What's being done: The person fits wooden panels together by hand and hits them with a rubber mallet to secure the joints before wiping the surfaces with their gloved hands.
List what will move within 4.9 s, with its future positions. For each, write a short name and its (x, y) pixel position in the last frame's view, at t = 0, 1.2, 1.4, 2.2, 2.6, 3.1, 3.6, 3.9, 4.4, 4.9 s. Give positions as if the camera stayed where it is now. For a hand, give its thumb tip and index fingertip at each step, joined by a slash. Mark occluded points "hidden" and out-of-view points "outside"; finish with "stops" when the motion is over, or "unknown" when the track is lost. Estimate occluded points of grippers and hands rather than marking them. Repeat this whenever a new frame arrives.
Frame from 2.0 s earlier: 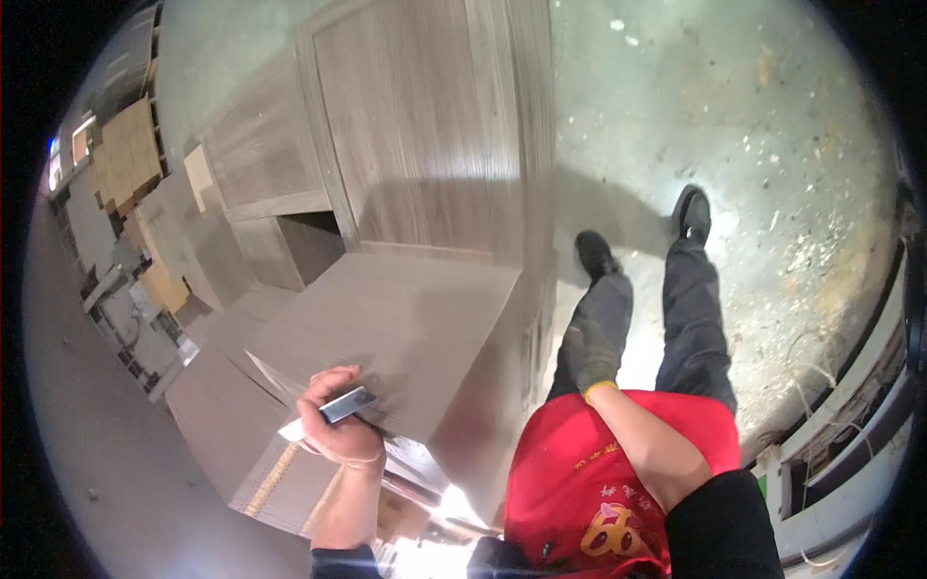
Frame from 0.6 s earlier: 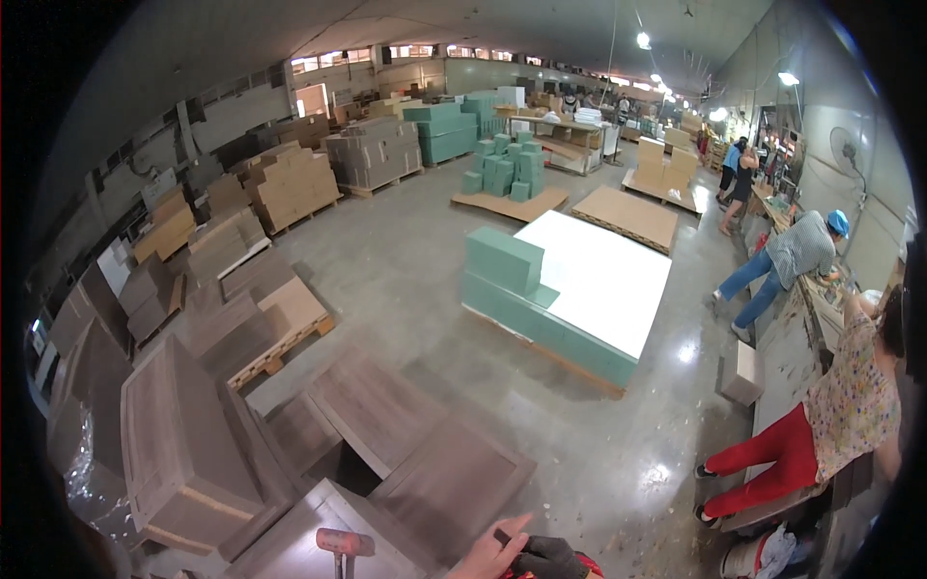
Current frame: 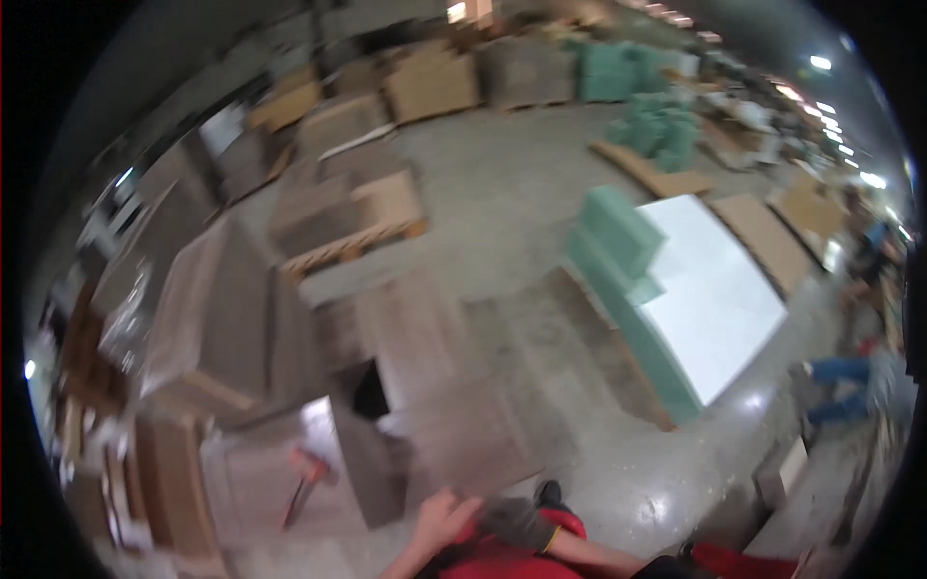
red rubber mallet: (306, 475) (306, 475) (306, 475) (306, 475) (306, 475) (306, 475) (301, 476) (347, 421) (391, 386) (352, 391)
flat metal scraper blade: hidden (469, 413) (456, 400) (440, 402) (443, 403) (441, 400) (436, 399) stops
left hand: (475, 503)/(469, 497) (343, 448)/(319, 441) (339, 458)/(321, 446) (337, 465)/(322, 453) (338, 466)/(322, 454) (307, 477)/(281, 472) (312, 483)/(290, 492) (372, 426)/(338, 446) (411, 390)/(391, 393) (342, 446)/(302, 430)
right hand: (481, 529)/(474, 523) (482, 420)/(486, 420) (464, 402)/(467, 403) (450, 404)/(445, 396) (454, 405)/(448, 397) (451, 403)/(445, 396) (449, 403)/(440, 394) (444, 401)/(435, 386) (402, 432)/(387, 410) (378, 400)/(373, 397)

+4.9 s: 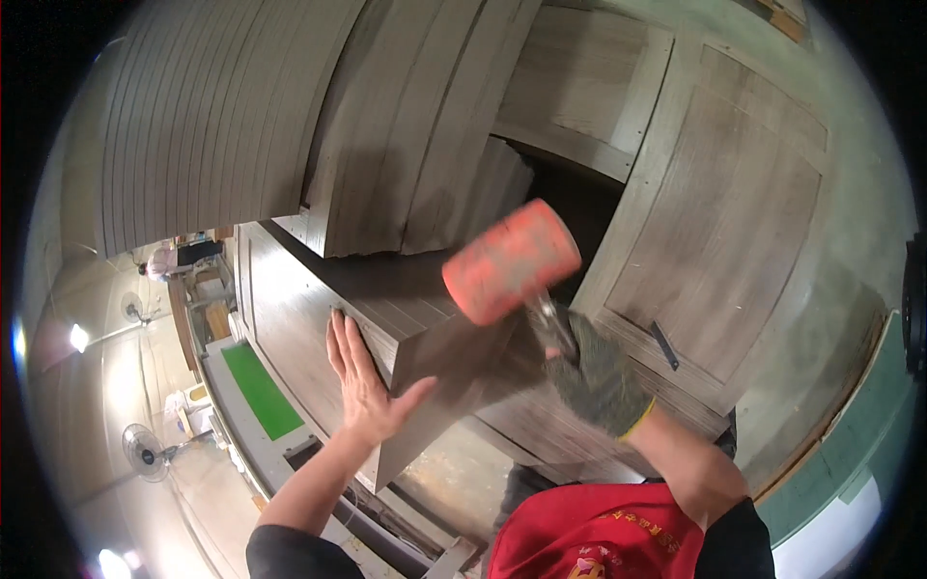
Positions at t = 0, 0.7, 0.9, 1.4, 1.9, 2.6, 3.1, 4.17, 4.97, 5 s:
red rubber mallet: (520, 276) (423, 275) (438, 258) (430, 260) (450, 261) (481, 245) (480, 256) (504, 247) (513, 254) (512, 252)
left hand: (420, 376)/(350, 318) (408, 377)/(352, 319) (409, 378)/(351, 320) (406, 378)/(349, 320) stops
right hand: (552, 354)/(556, 317) (503, 306)/(500, 276) (517, 302)/(512, 277) (508, 303)/(505, 278) (521, 294)/(517, 274) (535, 289)/(527, 275) (543, 292)/(537, 275) (552, 284)/(547, 268) stops

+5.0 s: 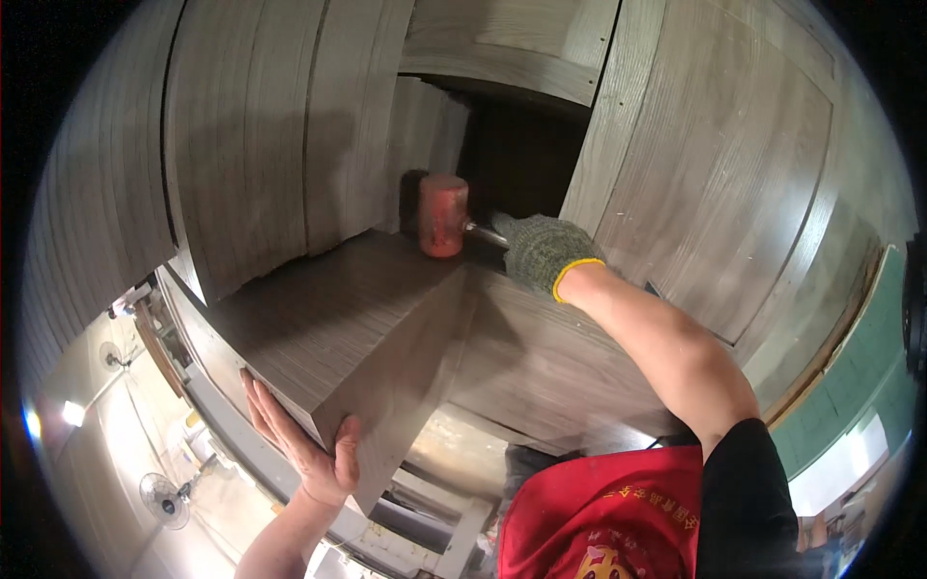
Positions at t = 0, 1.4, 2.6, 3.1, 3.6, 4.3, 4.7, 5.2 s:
red rubber mallet: (452, 220) (492, 322) (527, 352) (532, 367) stops
flat metal scraper blade: (652, 289) (652, 289) (652, 289) (652, 289) (652, 289) (652, 289) (658, 308) (648, 315)
left hand: (342, 424)/(258, 382) (331, 431)/(254, 384) (328, 433)/(249, 387) (338, 436)/(247, 387) (330, 444)/(244, 397) (331, 431)/(253, 385) (344, 429)/(253, 387) (341, 423)/(256, 382)
right hand: (516, 250)/(507, 229) (457, 337)/(457, 341) (501, 393)/(520, 374) (446, 342)/(464, 293) (450, 336)/(446, 293) (474, 282)/(477, 241) (658, 320)/(692, 295) (608, 369)/(634, 339)

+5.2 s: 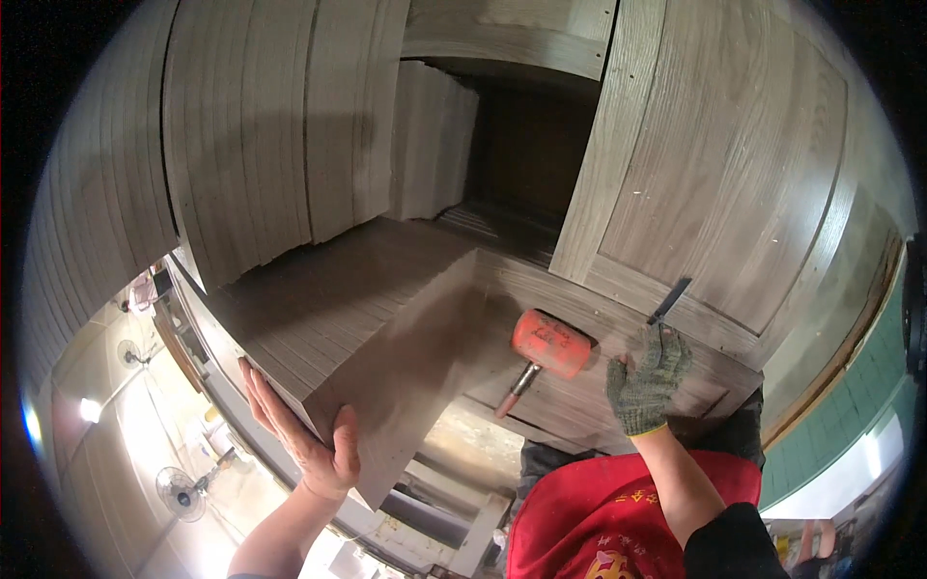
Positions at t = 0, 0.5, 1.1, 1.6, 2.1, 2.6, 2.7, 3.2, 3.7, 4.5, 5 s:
red rubber mallet: (543, 353) (543, 353) (582, 340) (794, 226) stops
flat metal scraper blade: (668, 301) (667, 302) (667, 302) (667, 302) (654, 312) (531, 252) (502, 250) (479, 244) (479, 255) (469, 254) (478, 248)
right hand: (627, 359)/(654, 327) (541, 401)/(570, 375) (556, 373)/(570, 357) (783, 262)/(784, 258) (672, 302)/(663, 283) (546, 275)/(556, 251) (498, 288)/(505, 265) (483, 275)/(487, 253) (485, 282)/(490, 260) (471, 283)/(476, 263) (477, 280)/(493, 245)

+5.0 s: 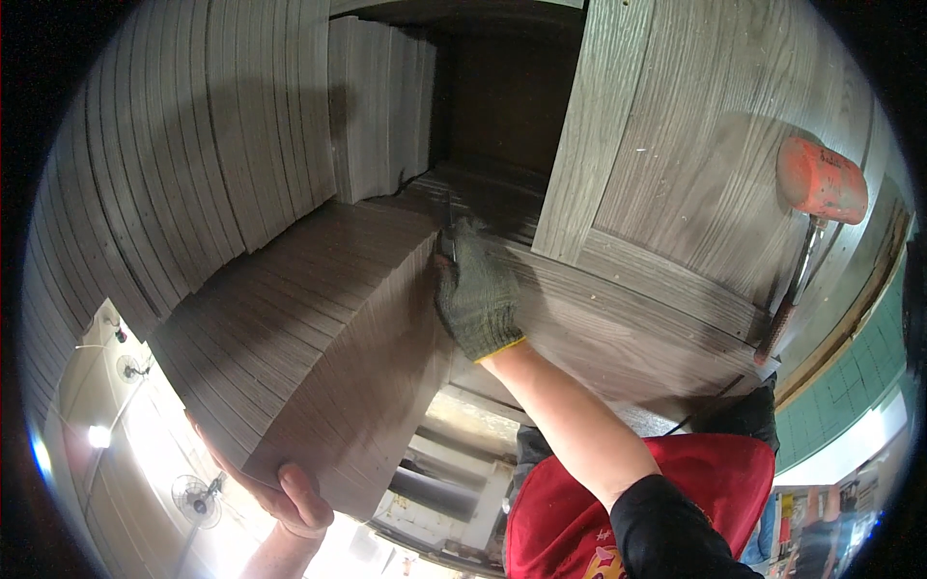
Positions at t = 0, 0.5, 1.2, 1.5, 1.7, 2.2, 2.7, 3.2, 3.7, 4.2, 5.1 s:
flat metal scraper blade: (446, 224) (443, 224) (439, 224) (437, 224) (438, 223) (441, 222) (446, 214) (442, 213) (418, 224) hidden hidden
right hand: (448, 261)/(464, 219) (425, 297)/(416, 243) (406, 295)/(407, 265) (423, 273)/(415, 253) (367, 410)/(326, 360) (449, 262)/(459, 219) (455, 255)/(456, 215) (461, 242)/(458, 234) (429, 271)/(421, 249) (366, 436)/(332, 404) (370, 409)/(343, 382)

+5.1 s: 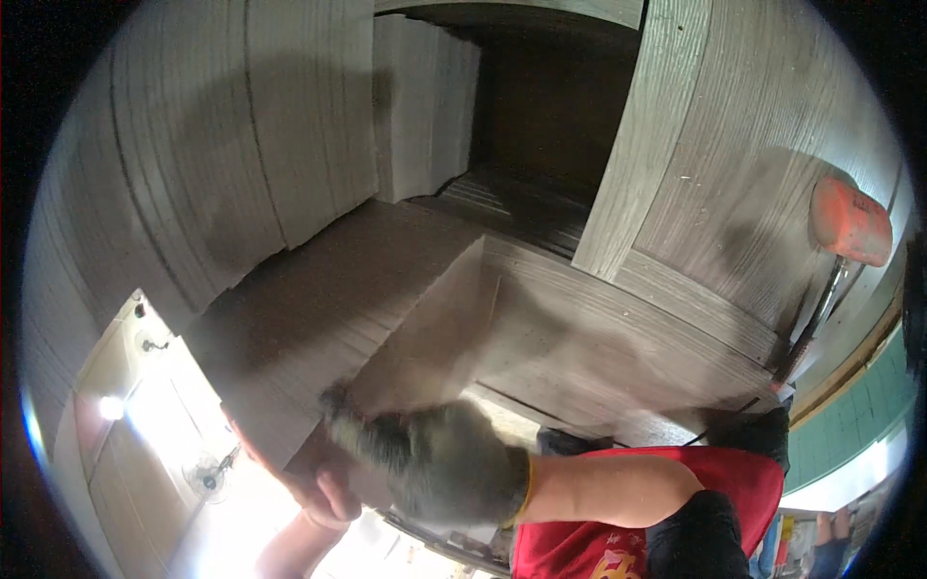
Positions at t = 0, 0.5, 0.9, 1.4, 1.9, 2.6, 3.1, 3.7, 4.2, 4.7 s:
flat metal scraper blade: hidden (427, 261) (446, 248) (469, 233) (492, 213) hidden hidden hidden hidden hidden
left hand: (321, 473)/(240, 423) (330, 466)/(240, 420) (333, 457)/(247, 414) (323, 464)/(243, 412) unknown
right hand: (412, 408)/(387, 381) (398, 383)/(400, 368) (389, 411)/(379, 375) (481, 272)/(485, 242) (492, 258)/(491, 228) (441, 325)/(445, 280) (387, 448)/(365, 415) (358, 450)/(332, 419) (373, 419)/(352, 391) (431, 330)/(424, 317)

